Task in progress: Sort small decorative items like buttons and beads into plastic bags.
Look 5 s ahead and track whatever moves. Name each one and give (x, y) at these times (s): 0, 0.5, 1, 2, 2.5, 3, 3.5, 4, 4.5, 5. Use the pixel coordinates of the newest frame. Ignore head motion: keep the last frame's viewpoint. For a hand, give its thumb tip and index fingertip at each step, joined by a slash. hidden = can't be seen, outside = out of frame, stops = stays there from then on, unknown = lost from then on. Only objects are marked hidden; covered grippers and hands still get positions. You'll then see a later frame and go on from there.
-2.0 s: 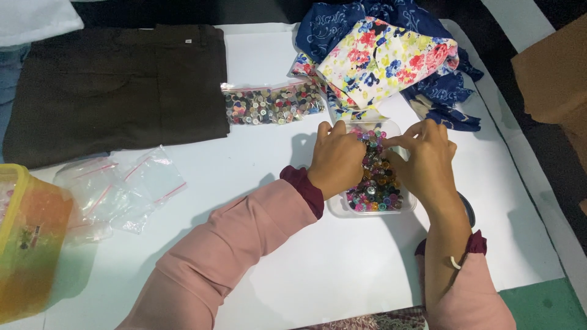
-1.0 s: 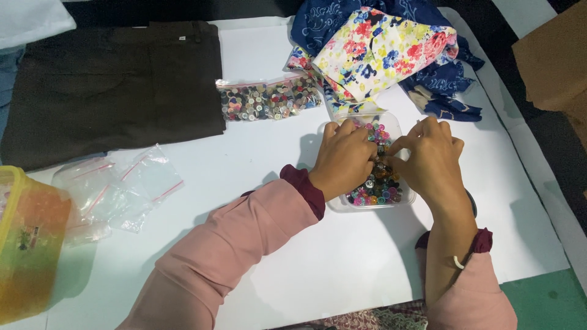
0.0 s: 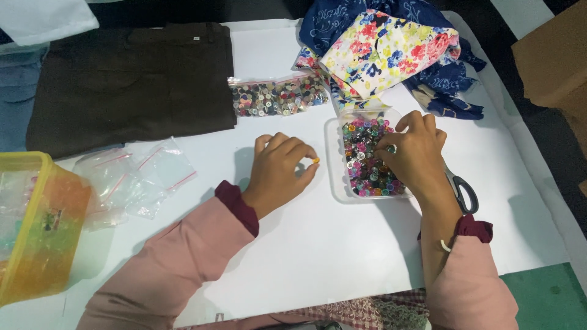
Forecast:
orange button: (316, 160) (301, 174) (295, 174) (272, 169) (261, 167) stops
left hand: (313, 165)/(313, 159) (297, 179)/(299, 172) (290, 178)/(293, 171) (268, 173)/(272, 161) (367, 167)/(371, 164) (357, 161)/(359, 161) (365, 161)/(366, 160) (368, 165)/(370, 158) (367, 158)/(368, 151) (264, 172)/(261, 167)
right hand: (382, 155)/(384, 149) (380, 156)/(379, 145) (376, 139)/(374, 133) (311, 143)/(303, 131) (399, 168)/(399, 155) (396, 161)/(392, 157) (397, 156)/(393, 152) (389, 151)/(388, 147) (382, 136)/(382, 130) (301, 169)/(296, 167)

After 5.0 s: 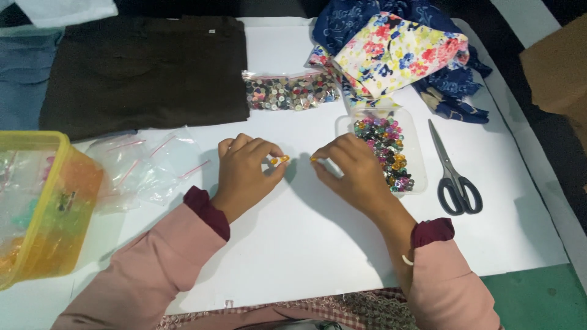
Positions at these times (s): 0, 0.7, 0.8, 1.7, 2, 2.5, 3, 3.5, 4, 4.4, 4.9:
orange button: (285, 159) (276, 166) stops
orange button: (313, 159) hidden hidden (289, 170) stops
orange button: hidden hidden hidden hidden hidden (354, 157) (279, 165) (276, 172) stops
left hand: (280, 163)/(278, 158) (273, 174)/(276, 162) (276, 173)/(279, 159) (389, 158)/(389, 160) (387, 158)/(389, 155) (354, 162)/(353, 154) (276, 169)/(278, 162) (277, 174)/(276, 165) (360, 161)/(361, 160) (391, 161)/(394, 164) (384, 156)/(385, 162)
right hand: (318, 161)/(314, 158) (290, 167)/(289, 167) (293, 163)/(292, 161) (409, 163)/(404, 154) (404, 159)/(404, 151) (379, 135)/(381, 130) (305, 165)/(302, 164) (301, 170)/(301, 164) (410, 149)/(407, 142) (408, 166)/(403, 157) (410, 149)/(407, 145)

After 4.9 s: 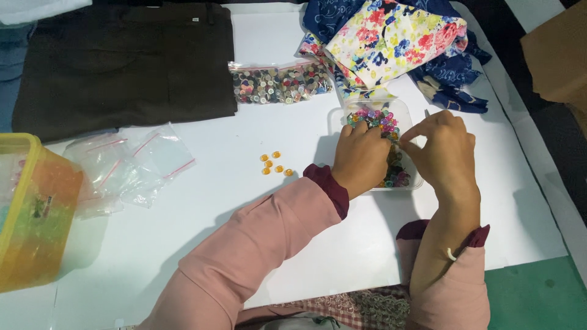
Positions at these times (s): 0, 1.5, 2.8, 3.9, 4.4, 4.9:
orange button: hidden (382, 129) (265, 172) stops
left hand: (378, 152)/(379, 158) (379, 147)/(384, 141) (266, 178)/(269, 166) (262, 168)/(267, 159) (171, 178)/(173, 160) (100, 192)/(91, 164)
right hand: (405, 144)/(401, 140) (394, 128)/(398, 126) (296, 177)/(290, 175) (351, 134)/(349, 131) (278, 155)/(268, 154) (152, 182)/(140, 171)

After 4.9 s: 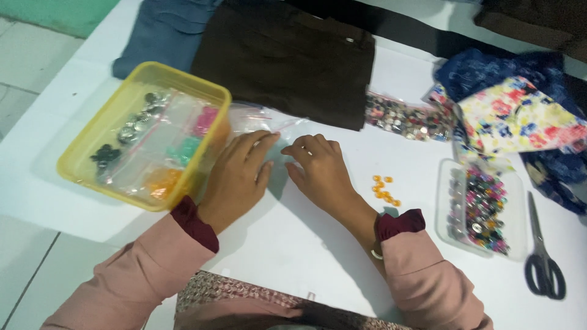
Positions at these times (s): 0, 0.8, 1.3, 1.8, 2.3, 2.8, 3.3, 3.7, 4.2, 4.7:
small clear zip bag: hidden (293, 151) (365, 151) (372, 156) (370, 162) (372, 169) stops
left hand: (269, 159)/(279, 136) (295, 182)/(292, 142) (362, 153)/(367, 139) (366, 159)/(368, 156) (360, 165)/(358, 165) (362, 167)/(365, 170) (376, 183)/(384, 155) (373, 176)/(380, 155) stops
right hand: (292, 165)/(287, 152) (307, 151)/(306, 148) (378, 158)/(379, 145) (382, 159)/(385, 146) (384, 164)/(376, 158) (379, 170)/(380, 165) (381, 171)/(380, 162) (390, 183)/(387, 169) (377, 187)/(382, 174) (382, 181)/(388, 170)

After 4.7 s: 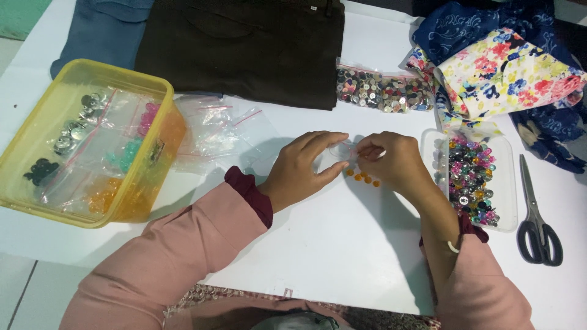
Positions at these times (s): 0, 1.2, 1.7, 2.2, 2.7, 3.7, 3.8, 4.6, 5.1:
orange button: (358, 177) (358, 177) (358, 177) (358, 177) (358, 177) (358, 177) (353, 170) (358, 189) (358, 189)
right hand: (355, 164)/(361, 151) (359, 150)/(358, 144) (361, 195)/(355, 170) (361, 154)/(358, 143) (344, 154)/(346, 144) (367, 183)/(364, 172) (361, 183)/(359, 166) (364, 175)/(354, 161) (367, 167)/(363, 156)

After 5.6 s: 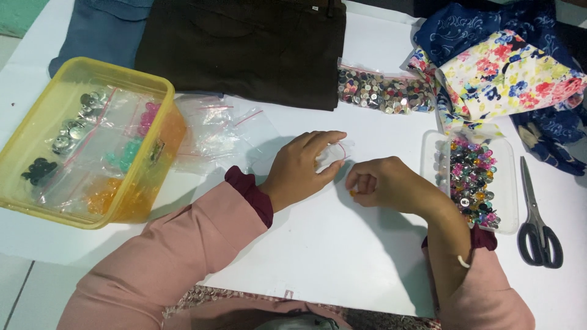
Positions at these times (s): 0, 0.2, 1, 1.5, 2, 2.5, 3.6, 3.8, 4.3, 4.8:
small clear zip bag: (332, 155) (332, 155) (333, 159) (334, 158) (333, 164) (331, 168) (329, 168) (329, 169) (328, 168) (330, 158)
orange button: (353, 192) (353, 193) (345, 152) hidden hidden hidden hidden hidden hidden hidden
left hand: (340, 162)/(342, 136) (340, 163)/(342, 137) (339, 168)/(345, 140) (340, 168)/(346, 139) (338, 172)/(342, 148) (335, 176)/(340, 155) (334, 176)/(340, 155) (333, 176)/(339, 155) (331, 176)/(338, 157) (332, 167)/(339, 145)
right hand: (357, 201)/(349, 189) (357, 201)/(347, 190) (345, 159)/(348, 148) (349, 156)/(348, 146) (347, 162)/(346, 153) (343, 165)/(346, 160) (342, 163)/(346, 160) (341, 163)/(346, 159) (340, 163)/(346, 162) (349, 155)/(349, 150)

